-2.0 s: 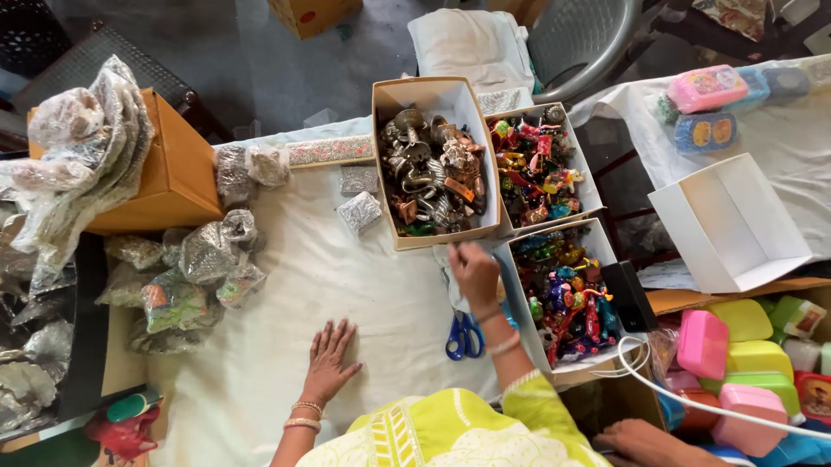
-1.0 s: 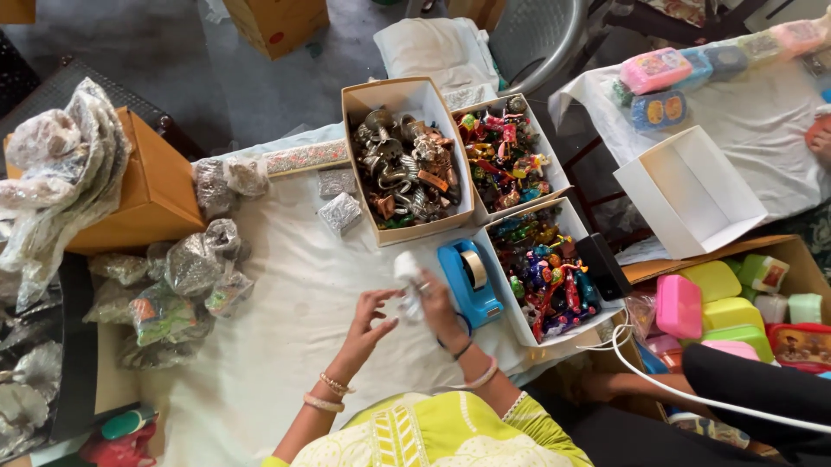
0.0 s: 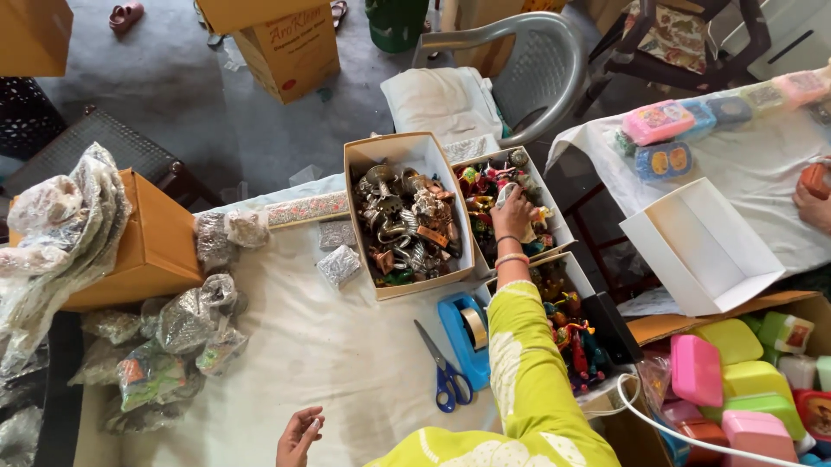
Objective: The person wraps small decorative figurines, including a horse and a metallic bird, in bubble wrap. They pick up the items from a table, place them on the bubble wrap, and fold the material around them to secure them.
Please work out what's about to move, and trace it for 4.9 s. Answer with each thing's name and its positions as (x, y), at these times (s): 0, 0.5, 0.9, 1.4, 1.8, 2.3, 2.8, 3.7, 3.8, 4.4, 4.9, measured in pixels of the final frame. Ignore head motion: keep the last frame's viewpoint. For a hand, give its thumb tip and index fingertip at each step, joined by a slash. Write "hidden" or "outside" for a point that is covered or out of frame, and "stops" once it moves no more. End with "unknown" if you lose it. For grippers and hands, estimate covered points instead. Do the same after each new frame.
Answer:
white wiping cloth: (506, 196) (512, 232) (394, 344) (294, 416) (350, 433) (303, 429) outside (285, 442) (303, 451) (364, 424) (378, 415)
black and red horse figurine: hidden (501, 206) (367, 352) (337, 372) (308, 379) (319, 396) (317, 376) (313, 368) (302, 374) (323, 366) (320, 347)
left hand: (317, 420)/(319, 405) (333, 394)/(339, 382) (339, 358)/(349, 330) (319, 385)/(319, 362) (274, 391)/(282, 378) (292, 419)/(300, 392) (297, 404)/(275, 376) (292, 388)/(289, 359) (279, 384)/(282, 358) (315, 371)/(310, 350) (317, 360)/(304, 338)
right hand: (493, 205)/(517, 188) (514, 218)/(511, 209) (399, 334)/(392, 322) (304, 405)/(308, 364) (366, 416)/(363, 393) (339, 345)/(315, 365) (345, 384)/(313, 385) (319, 435)/(299, 419) (338, 438)/(317, 430) (373, 399)/(378, 376) (397, 415)/(392, 378)

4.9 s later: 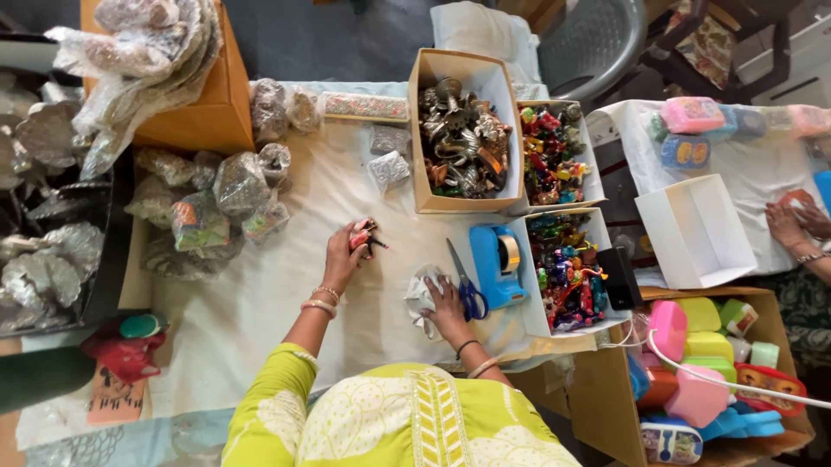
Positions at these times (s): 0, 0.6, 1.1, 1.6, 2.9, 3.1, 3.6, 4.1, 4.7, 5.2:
small clear bubble wrap sheet: hidden hidden hidden hidden hidden hidden outside (279, 452) (329, 356) (366, 307)
left hand: (363, 246)/(355, 223) outside outside (262, 458)/(251, 455) outside outside outside (278, 456)/(262, 453) (265, 461)/(261, 461) (284, 455)/outside
right hand: (421, 313)/(425, 279) (425, 301)/(425, 266) (417, 303)/(418, 267) (425, 300)/(423, 264) (421, 275)/(419, 249) (405, 274)/(400, 254) (351, 326)/(344, 322) (314, 426)/(285, 418) (345, 337)/(331, 325) (384, 291)/(374, 278)

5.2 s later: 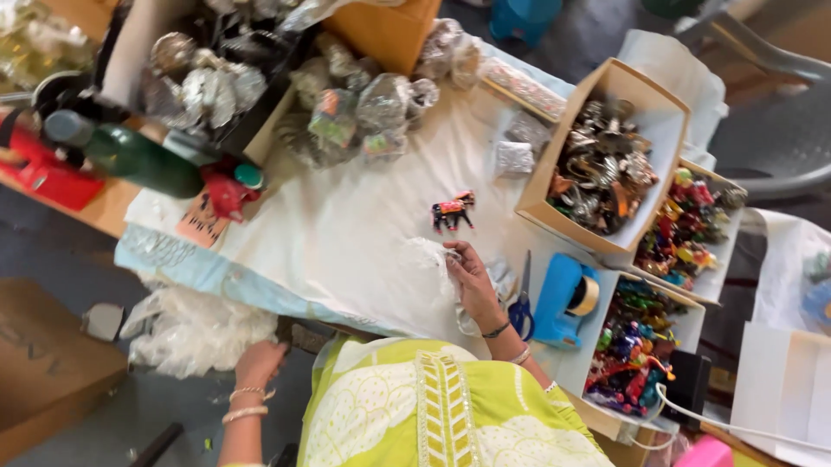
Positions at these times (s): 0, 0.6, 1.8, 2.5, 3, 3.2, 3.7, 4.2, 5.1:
black and red horse figurine: (453, 210) (453, 210) (453, 210) (453, 210) (453, 210) (453, 210) (453, 210) (455, 210) (500, 232)
small clear bubble wrap sheet: (426, 265) (461, 241) (465, 252) (446, 265) (426, 265) (426, 265) (427, 254) (431, 254) (421, 231)
left hand: (286, 345)/(280, 364) (436, 230)/(442, 232) (439, 256)/(437, 238) (414, 278)/(419, 251) (385, 272)/(395, 254) (409, 267)/(422, 254) (397, 287)/(411, 251) (407, 293)/(427, 267) (390, 225)/(396, 230)
right hand: (448, 261)/(447, 245) (491, 253)/(492, 250) (497, 249)/(495, 251) (455, 274)/(479, 255) (460, 272)/(473, 260) (450, 249)/(464, 236) (483, 232)/(476, 238) (465, 215)/(469, 218) (469, 236)/(468, 220)

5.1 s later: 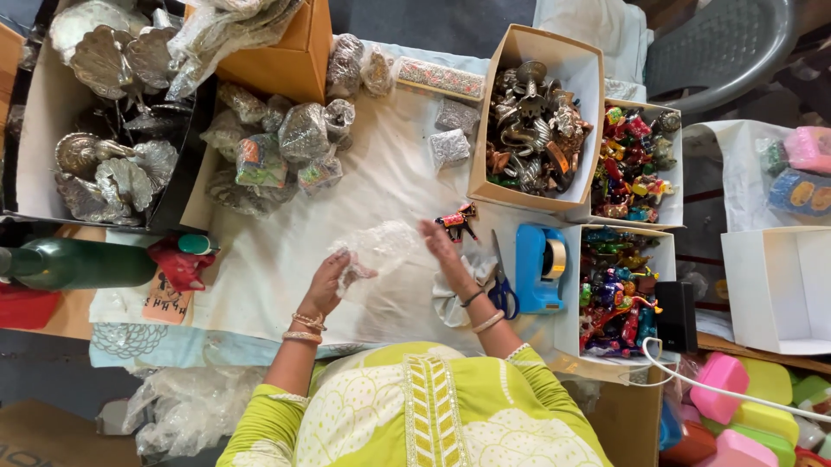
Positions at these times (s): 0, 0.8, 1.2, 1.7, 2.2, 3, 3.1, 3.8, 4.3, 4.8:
black and red horse figurine: (456, 222) (456, 222) (453, 228) (447, 226) (393, 236) (396, 240) stops
small clear bubble wrap sheet: (379, 249) (385, 244) (389, 237) (394, 242) (394, 242) (398, 239) (399, 240) (398, 233) (395, 236) (396, 243)
left hand: (346, 254)/(354, 257) (365, 256)/(364, 258) (381, 259)/(392, 246) (406, 296)/(404, 267) (382, 299)/(392, 283) (369, 265)/(367, 262) (368, 264)/(367, 260) (376, 255)/(375, 252) (394, 274)/(400, 254) (395, 269)/(399, 248)
right hand: (426, 239)/(421, 222) (411, 243)/(409, 246) (459, 230)/(472, 217) (454, 237)/(461, 225) (401, 243)/(408, 231) (403, 293)/(400, 261) (412, 283)/(401, 261) (403, 234)/(402, 228) (405, 223)/(404, 206) (408, 242)/(400, 237)

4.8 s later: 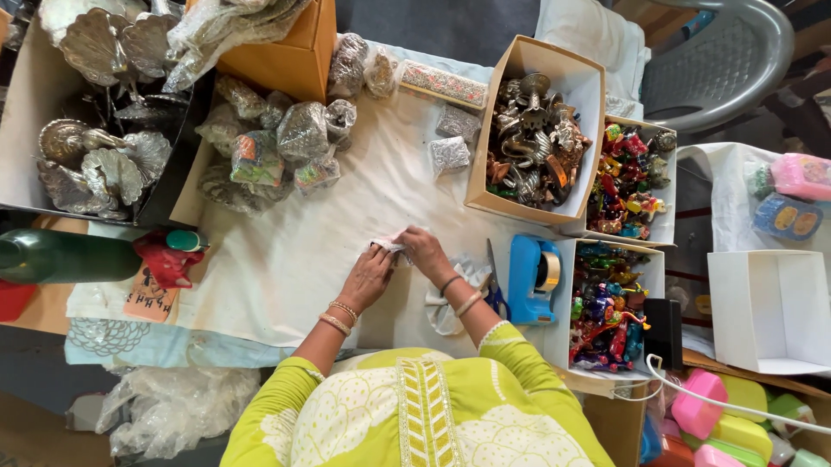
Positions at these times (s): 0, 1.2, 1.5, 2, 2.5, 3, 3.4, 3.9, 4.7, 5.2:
small clear bubble wrap sheet: (392, 246) (409, 245) (406, 246) (406, 245) (403, 246) (398, 246) (393, 248) (386, 246) (394, 246) (396, 247)
left hand: (391, 273)/(395, 252) (393, 264)/(401, 247) (391, 264)/(402, 247) (393, 264)/(401, 247) (392, 267)/(397, 247) (388, 264)/(392, 244) (375, 241)/(372, 242) (370, 240)/(366, 234) (387, 260)/(382, 234) (387, 256)/(383, 230)
right hand: (405, 246)/(397, 240) (419, 244)/(432, 220) (419, 246)/(427, 240) (422, 233)/(421, 226) (417, 241)/(421, 230) (411, 242)/(418, 232) (417, 251)/(422, 234) (404, 251)/(409, 236) (412, 269)/(408, 257) (415, 268)/(409, 252)

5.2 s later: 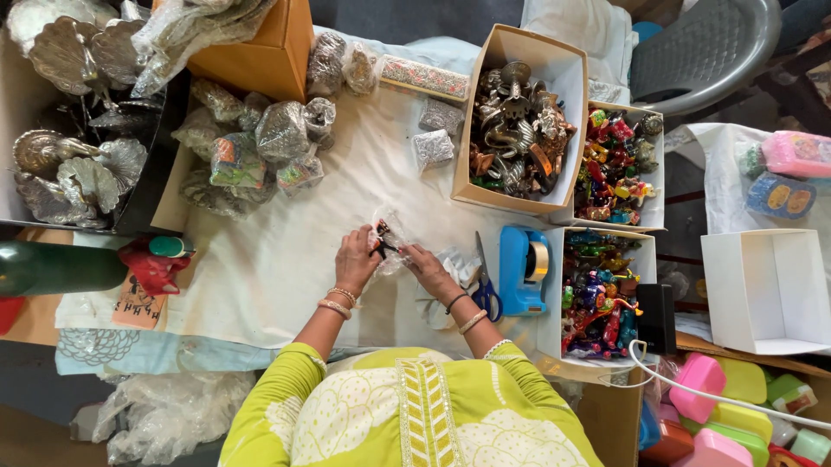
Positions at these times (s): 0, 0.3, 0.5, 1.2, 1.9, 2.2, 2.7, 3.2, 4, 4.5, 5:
black and red horse figurine: (380, 240) (377, 242) (371, 247) (370, 245) (372, 250) (371, 247) (365, 249) (363, 251) (368, 248) (373, 244) (381, 245)
small clear bubble wrap sheet: (386, 244) (383, 246) (371, 245) (370, 241) (368, 245) (368, 241) (365, 239) (361, 244) (369, 247) (376, 244) (384, 244)
left hand: (377, 253)/(372, 228) (371, 251)/(366, 225) (341, 234)/(334, 224) (351, 270)/(347, 241) (337, 272)/(343, 259) (344, 277)/(345, 258) (357, 269)/(349, 261) (334, 256)/(325, 243) (367, 265)/(376, 255) (376, 267)/(374, 262) (378, 266)/(378, 255)
right hand: (406, 264)/(399, 248) (406, 267)/(398, 250) (408, 274)/(404, 262) (385, 250)/(393, 242) (383, 258)/(390, 251) (378, 278)/(382, 258) (374, 240)/(377, 236) (372, 241)/(369, 238) (387, 241)/(379, 234) (395, 254)/(390, 248) (397, 248)/(402, 232)

